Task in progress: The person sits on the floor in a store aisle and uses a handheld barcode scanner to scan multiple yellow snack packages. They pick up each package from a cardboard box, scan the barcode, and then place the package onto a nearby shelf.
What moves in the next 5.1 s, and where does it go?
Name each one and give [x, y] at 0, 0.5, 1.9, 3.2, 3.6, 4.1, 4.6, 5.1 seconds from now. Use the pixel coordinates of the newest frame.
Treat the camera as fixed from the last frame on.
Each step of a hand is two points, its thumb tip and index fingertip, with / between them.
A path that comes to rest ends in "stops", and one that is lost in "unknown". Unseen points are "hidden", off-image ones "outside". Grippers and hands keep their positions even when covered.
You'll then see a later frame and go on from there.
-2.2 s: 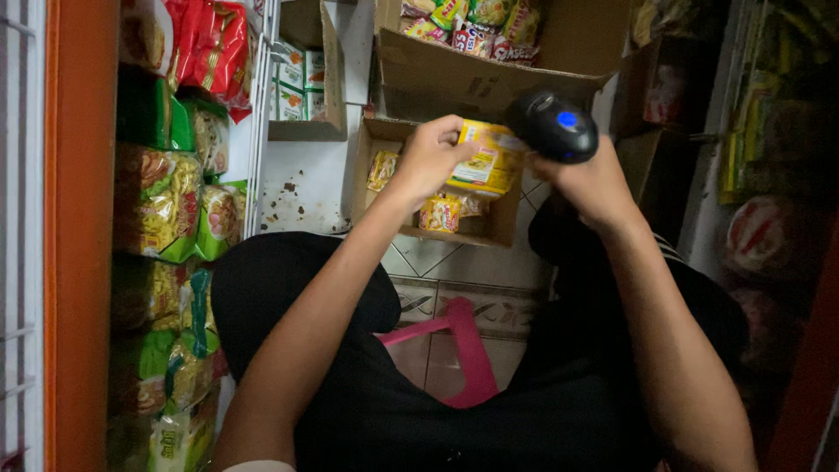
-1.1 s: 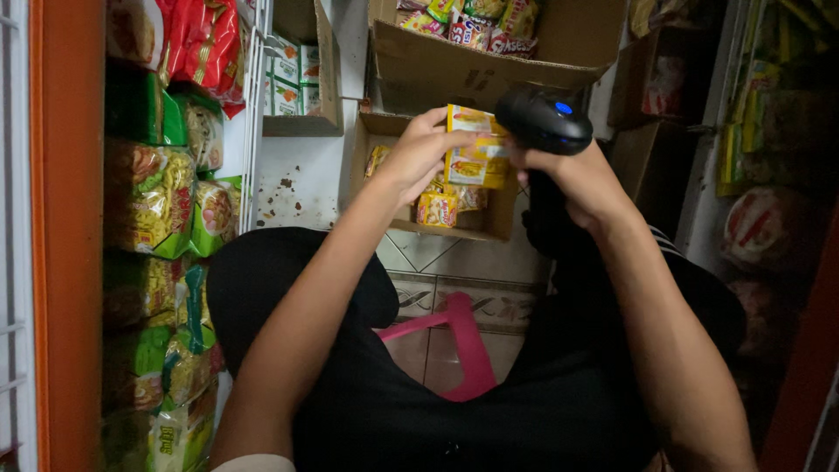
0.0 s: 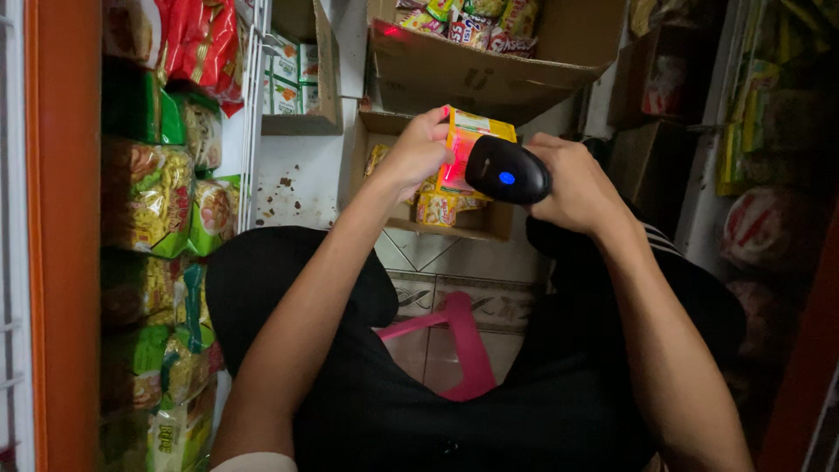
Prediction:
black handheld barcode scanner: [507, 170] [505, 175] [515, 151] [505, 191] [646, 63] [641, 53] [548, 98] [586, 71]
yellow Masako sachet strip: [465, 151] [467, 150] [489, 194] [464, 223] [509, 128] [504, 129] [463, 92] [480, 103]
left hand: [454, 160]/[453, 105] [453, 166]/[452, 109] [478, 147]/[486, 120] [444, 86]/[446, 81] [473, 164]/[483, 170] [450, 134]/[470, 121] [436, 82]/[457, 52] [469, 126]/[479, 84]
right hand: [533, 201]/[517, 165] [531, 203]/[512, 167] [496, 179]/[488, 166] [516, 230]/[498, 211] [629, 96]/[590, 74] [605, 70]/[610, 66] [506, 132]/[506, 122] [531, 112]/[540, 91]

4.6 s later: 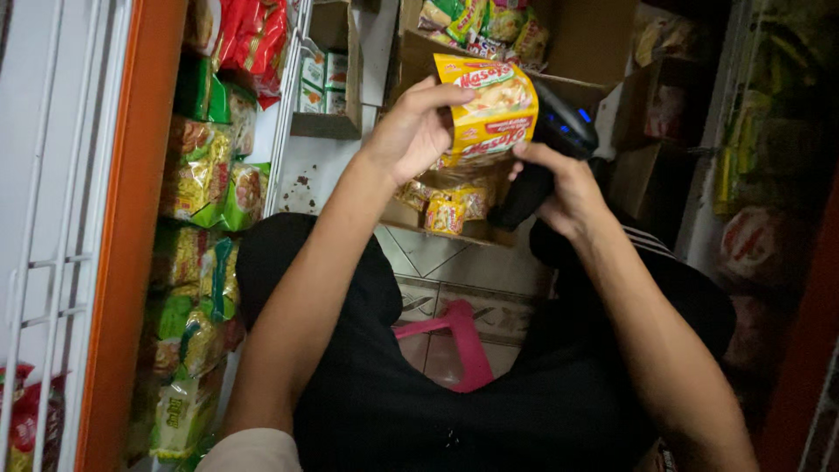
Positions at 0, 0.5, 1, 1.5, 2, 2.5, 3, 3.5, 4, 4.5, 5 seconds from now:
black handheld barcode scanner: [561, 125] [600, 102] [608, 107] [596, 106] [579, 109] [539, 130] [553, 118] [589, 104] [590, 166] [584, 115] [761, 137]
yellow Masako sachet strip: [486, 111] [503, 122] [505, 120] [501, 126] [470, 124] [488, 149] [498, 148] [508, 144] [479, 179] [509, 144] [647, 163]
left hand: [465, 99]/[485, 75] [491, 142]/[502, 105] [494, 116]/[492, 104] [494, 110]/[499, 98] [466, 107]/[460, 87] [463, 176]/[474, 158] [490, 162]/[467, 98] [490, 129]/[485, 104] [474, 136]/[483, 126] [511, 164]/[504, 132] [632, 154]/[632, 143]
right hand: [521, 152]/[521, 143] [548, 134]/[557, 117] [550, 137]/[566, 117] [534, 131]/[550, 105] [531, 137]/[538, 124] [504, 143]/[509, 124] [525, 141]/[516, 121] [530, 140]/[549, 107] [540, 225]/[547, 172] [535, 139]/[552, 107] [700, 115]/[703, 114]

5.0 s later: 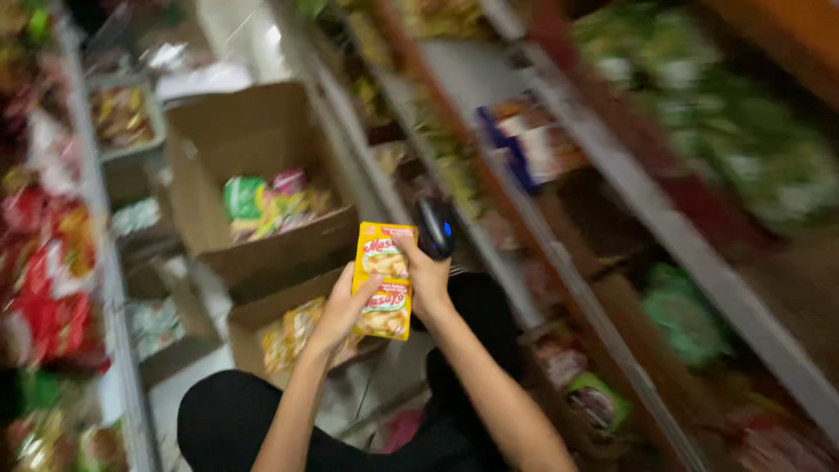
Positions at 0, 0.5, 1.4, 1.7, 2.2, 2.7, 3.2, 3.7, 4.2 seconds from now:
black handheld barcode scanner: [435, 229] [543, 214] [662, 187] [615, 141] [593, 134] [529, 161] [332, 276] [312, 319] [314, 325]
yellow Masako sachet strip: [385, 279] [468, 250] [556, 0] [524, 27] [553, 46] [543, 13] hidden hidden hidden
left hand: [378, 275]/[378, 265] [451, 249]/[458, 225] outside [536, 5]/[537, 6] [544, 47]/[541, 44] [508, 12]/[509, 1] [303, 305]/[309, 299] [277, 337]/[280, 335] [291, 354]/[282, 337]
right hand: [394, 236]/[399, 232] [499, 211]/[507, 206] [614, 193]/[623, 167] [577, 156]/[586, 148] [558, 149]/[565, 139] [505, 181]/[508, 175] [335, 297]/[340, 277] [328, 337]/[330, 312] [335, 336]/[333, 314]

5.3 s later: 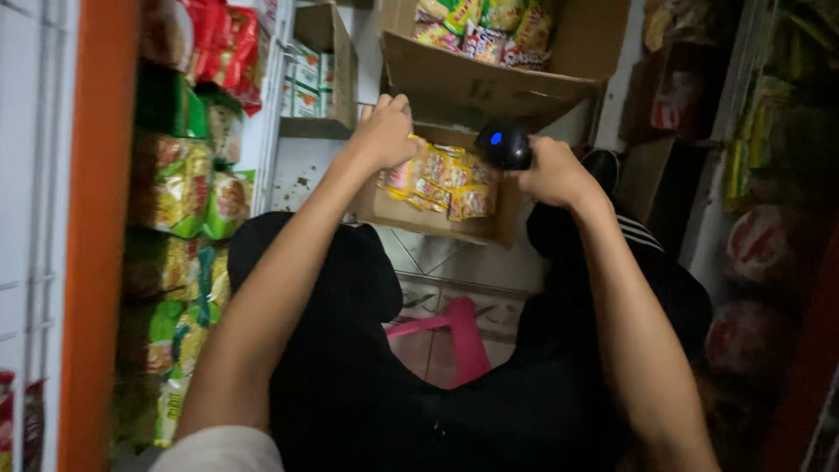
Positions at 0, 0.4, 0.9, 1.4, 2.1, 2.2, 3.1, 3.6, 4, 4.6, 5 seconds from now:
black handheld barcode scanner: [503, 147] [514, 122] [558, 108] [590, 127] [581, 144] [594, 133] [606, 121] [568, 136] [542, 174] [537, 174] [561, 142]
yellow Masako sachet strip: [404, 168] [452, 154] [494, 149] [530, 153] [514, 147] [517, 141] [523, 149] [505, 151] [498, 146] stops
left hand: [417, 147]/[404, 139] [426, 118]/[431, 127] [472, 150]/[461, 119] [504, 132]/[514, 128] [496, 117]/[493, 117] [497, 119]/[495, 119] [510, 123]/[517, 128] [500, 145]/[489, 141] [490, 152]/[492, 143] [492, 152]/[489, 141] [499, 140]/[501, 127]
right hand: [506, 176]/[509, 154] [489, 142]/[483, 139] [526, 138]/[519, 128] [559, 140]/[545, 143] [547, 174]/[550, 160] [549, 168]/[556, 155] [553, 146]/[561, 140] [564, 171]/[580, 142] [563, 211]/[555, 169] [557, 207]/[548, 167] [544, 184]/[546, 155]

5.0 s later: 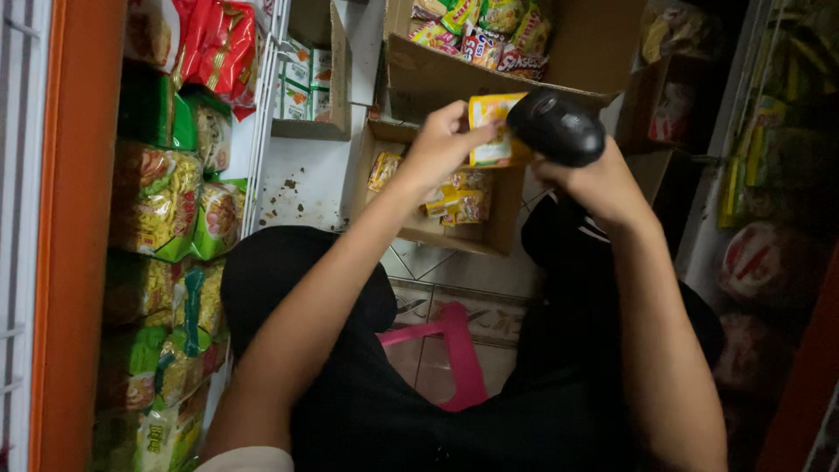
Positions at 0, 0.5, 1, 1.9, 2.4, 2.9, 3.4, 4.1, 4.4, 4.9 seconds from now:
black handheld barcode scanner: [556, 128] [583, 112] [518, 161] [521, 162] [519, 158] [560, 124] [544, 136] [517, 166] [516, 166] [567, 123]
yellow Masako sachet strip: [496, 131] [505, 141] [479, 132] [477, 136] [475, 132] [488, 109] [485, 143] [477, 139] [476, 133] [498, 121]
left hand: [494, 129]/[495, 116] [493, 144]/[486, 121] [475, 140]/[478, 116] [471, 147]/[475, 121] [474, 142]/[474, 115] [469, 113]/[472, 89] [472, 135]/[476, 120] [468, 137]/[476, 123] [477, 137]/[478, 123] [479, 108]/[488, 104]
right hand: [539, 171]/[541, 143] [555, 145]/[566, 126] [539, 194]/[532, 159] [539, 194]/[529, 152] [543, 196]/[531, 149] [536, 168]/[531, 146] [549, 167]/[556, 137] [538, 197]/[535, 154] [540, 199]/[539, 155] [539, 158]/[542, 143]

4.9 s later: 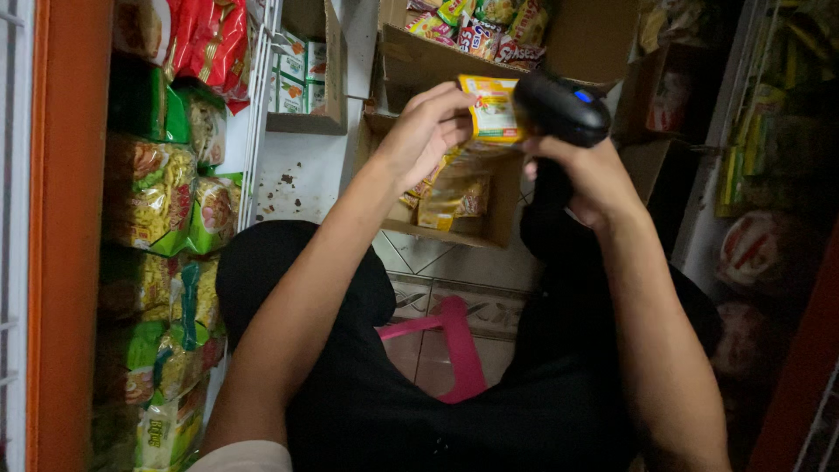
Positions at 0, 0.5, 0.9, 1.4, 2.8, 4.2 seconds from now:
black handheld barcode scanner: [560, 113] [538, 129] [505, 153] [568, 105] [503, 147] [516, 129]
yellow Masako sachet strip: [490, 113] [478, 139] [467, 119] [490, 116] [462, 121] [466, 116]
left hand: [471, 100]/[480, 96] [472, 134]/[466, 119] [461, 131]/[465, 114] [468, 98]/[477, 94] [448, 134]/[466, 109] [460, 118]/[465, 99]
right hand: [532, 148]/[535, 134] [544, 162]/[554, 118] [531, 190]/[526, 142] [534, 143]/[533, 136] [526, 180]/[521, 136] [519, 172]/[530, 130]

